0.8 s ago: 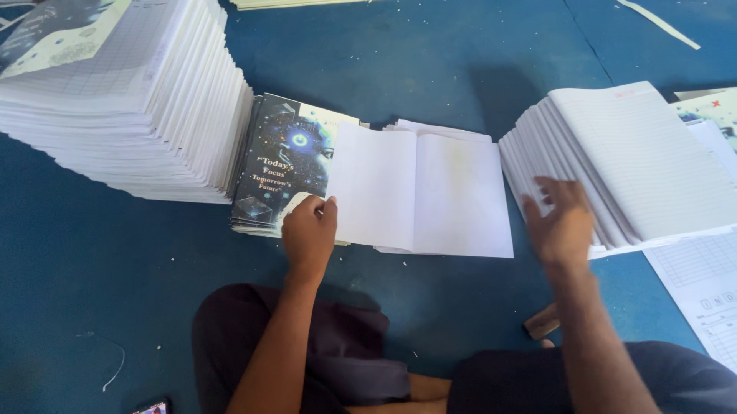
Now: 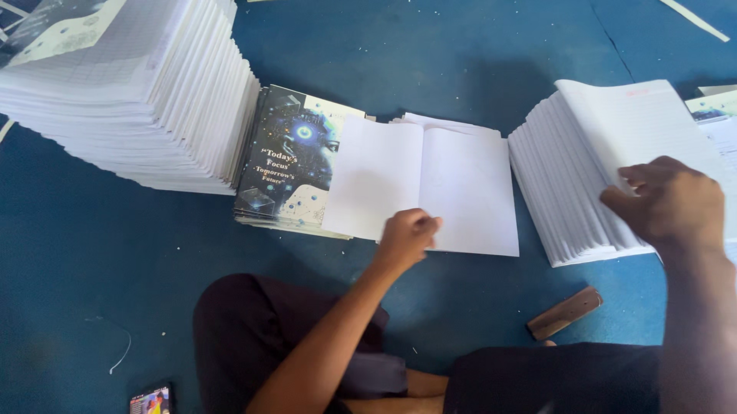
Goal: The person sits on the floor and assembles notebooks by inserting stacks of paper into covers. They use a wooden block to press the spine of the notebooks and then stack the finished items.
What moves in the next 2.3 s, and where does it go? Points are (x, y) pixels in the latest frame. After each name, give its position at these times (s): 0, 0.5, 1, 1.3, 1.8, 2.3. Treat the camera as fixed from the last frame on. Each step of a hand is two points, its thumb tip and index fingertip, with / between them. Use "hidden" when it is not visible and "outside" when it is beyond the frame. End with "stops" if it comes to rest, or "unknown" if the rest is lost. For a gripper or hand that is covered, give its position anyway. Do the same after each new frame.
folded bundle of lined paper: (643, 152) (626, 160) (592, 173) (541, 169) (478, 188) (483, 191)
left hand: (439, 221)/(434, 231) (576, 166)/(573, 183) (536, 164)/(538, 170) (490, 158)/(497, 159) (428, 180)/(430, 188) (345, 201)/(316, 182)
right hand: (609, 196)/(632, 180) (553, 206)/(580, 188) (634, 189)/(676, 199) (591, 180)/(596, 183) (503, 209)/(513, 200) (503, 209)/(518, 200)

